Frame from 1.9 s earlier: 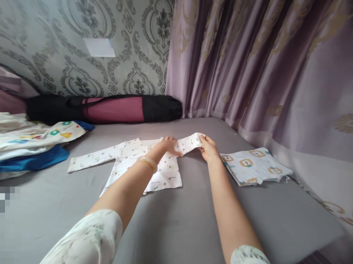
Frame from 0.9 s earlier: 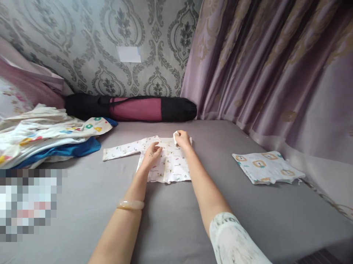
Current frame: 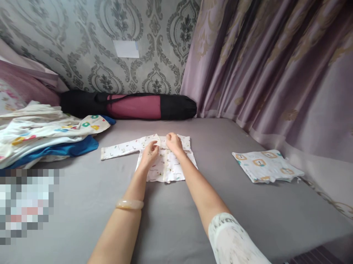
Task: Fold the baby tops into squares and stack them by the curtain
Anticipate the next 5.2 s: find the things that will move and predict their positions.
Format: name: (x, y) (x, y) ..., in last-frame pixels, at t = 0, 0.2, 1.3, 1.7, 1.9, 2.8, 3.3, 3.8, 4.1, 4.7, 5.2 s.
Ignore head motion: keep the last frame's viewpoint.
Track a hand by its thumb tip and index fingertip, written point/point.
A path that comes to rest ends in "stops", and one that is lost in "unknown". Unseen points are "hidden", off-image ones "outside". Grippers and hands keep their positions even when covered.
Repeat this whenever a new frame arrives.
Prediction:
white baby top with small print: (165, 158) (162, 158) (162, 158) (162, 158) (162, 158) (159, 159) (159, 158) (159, 155) (164, 158) (165, 159) (167, 158)
left hand: (158, 147)/(158, 142) (158, 147)/(159, 142) (156, 148)/(159, 143) (140, 142)/(143, 140) (126, 143)/(126, 141) (109, 152)/(101, 154) (108, 136)/(105, 138) (132, 124)/(130, 128) (152, 127)/(149, 131) (147, 146)/(149, 137) (148, 148)/(151, 138)
right hand: (168, 136)/(167, 136) (178, 137)/(180, 132) (163, 146)/(166, 139) (156, 147)/(159, 139) (154, 149)/(157, 141) (151, 144)/(151, 144) (143, 149)/(144, 144) (143, 150)/(140, 143) (161, 134)/(158, 136) (170, 140)/(168, 139) (177, 143)/(177, 140)

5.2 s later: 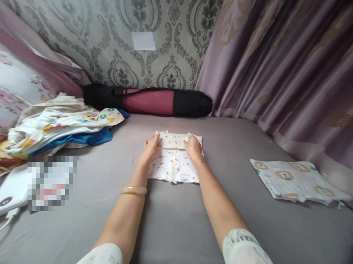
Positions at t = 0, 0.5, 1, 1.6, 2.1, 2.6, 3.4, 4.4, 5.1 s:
white baby top with small print: (175, 157) (176, 157) (176, 157) (176, 157) (176, 157) (176, 157) (176, 157) (177, 158) (177, 147)
left hand: (158, 144)/(161, 135) (173, 142)/(174, 136) (173, 144)/(172, 137) (171, 142)/(166, 134) (167, 139)/(162, 133) (173, 141)/(170, 133) (172, 156)/(173, 145) (144, 173)/(155, 169) (153, 146)/(157, 143)
right hand: (187, 142)/(188, 139) (175, 144)/(175, 136) (175, 145)/(174, 138) (181, 142)/(183, 136) (189, 140)/(197, 136) (186, 140)/(189, 134) (183, 153)/(184, 144) (210, 181)/(198, 175) (204, 151)/(197, 146)

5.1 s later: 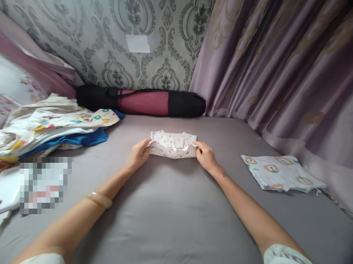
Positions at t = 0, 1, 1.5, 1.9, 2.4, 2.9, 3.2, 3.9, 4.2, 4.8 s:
left hand: (150, 145)/(154, 142) (151, 136)/(151, 134) (165, 139)/(170, 132) (163, 137)/(166, 134) (172, 142)/(173, 138) (171, 143)/(171, 137) (166, 141)/(163, 135) (160, 139)/(156, 133) (167, 140)/(165, 134) (173, 141)/(171, 134)
right hand: (198, 148)/(192, 144) (197, 140)/(199, 137) (177, 138)/(176, 133) (182, 136)/(178, 131) (176, 141)/(176, 136) (173, 143)/(173, 136) (179, 142)/(180, 136) (188, 140)/(189, 134) (182, 140)/(183, 134) (179, 139)/(180, 134)

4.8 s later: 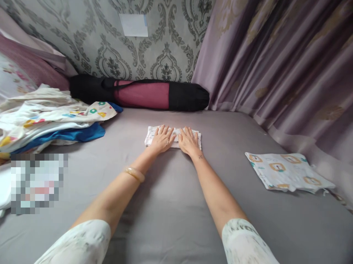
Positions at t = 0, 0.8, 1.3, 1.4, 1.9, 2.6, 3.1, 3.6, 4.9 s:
left hand: (174, 137)/(171, 129) (171, 137)/(171, 131) (159, 137)/(160, 132) (157, 138)/(158, 133) (149, 137)/(148, 130) (142, 135)/(143, 130) (139, 134)/(142, 129) (150, 133)/(154, 126) (167, 138)/(167, 133)
right hand: (180, 135)/(181, 129) (174, 138)/(174, 131) (168, 136)/(170, 129) (168, 137)/(169, 130) (160, 134)/(164, 128) (153, 135)/(156, 129) (144, 136)/(147, 129) (159, 134)/(160, 125) (181, 137)/(181, 131)

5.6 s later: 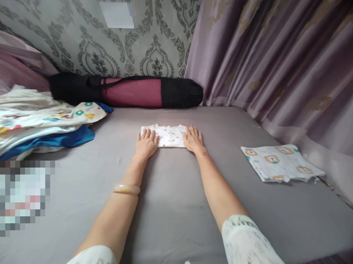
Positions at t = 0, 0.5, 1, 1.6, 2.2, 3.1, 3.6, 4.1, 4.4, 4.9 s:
white baby top with small print: (169, 137) (169, 137) (169, 137) (169, 137) (169, 143) (169, 166) stops
left hand: (158, 137)/(155, 132) (151, 131)/(152, 132) (151, 132)/(152, 127) (151, 132)/(153, 129) (141, 137)/(145, 135) (132, 171)/(146, 165) (133, 172)/(148, 162) (167, 165)/(167, 151) (168, 165)/(167, 151) (164, 165)/(163, 151)
right hand: (185, 133)/(187, 127) (186, 133)/(185, 130) (187, 133)/(187, 126) (187, 132)/(187, 127) (194, 138)/(192, 136) (203, 163)/(190, 156) (203, 163)/(192, 154) (170, 165)/(167, 151) (171, 164)/(167, 151) (176, 163)/(173, 150)

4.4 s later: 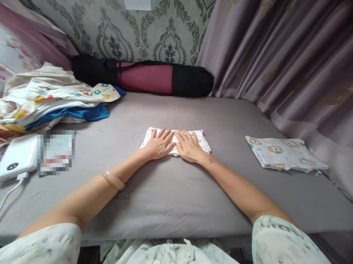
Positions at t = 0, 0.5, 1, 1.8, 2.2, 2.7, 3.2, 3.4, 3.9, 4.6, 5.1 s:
left hand: (175, 143)/(174, 133) (171, 143)/(171, 133) (163, 142)/(162, 131) (170, 141)/(168, 129) (174, 144)/(170, 133) (176, 143)/(176, 133) (172, 140)/(171, 132) (165, 137)/(165, 129) (144, 137)/(145, 131) (142, 137)/(146, 132) (153, 144)/(153, 133)
right hand: (177, 143)/(175, 132) (183, 142)/(180, 132) (192, 140)/(192, 130) (190, 139)/(191, 129) (187, 141)/(189, 132) (181, 142)/(182, 133) (175, 141)/(176, 131) (171, 138)/(171, 128) (160, 139)/(163, 129) (145, 139)/(149, 129) (161, 140)/(162, 130)

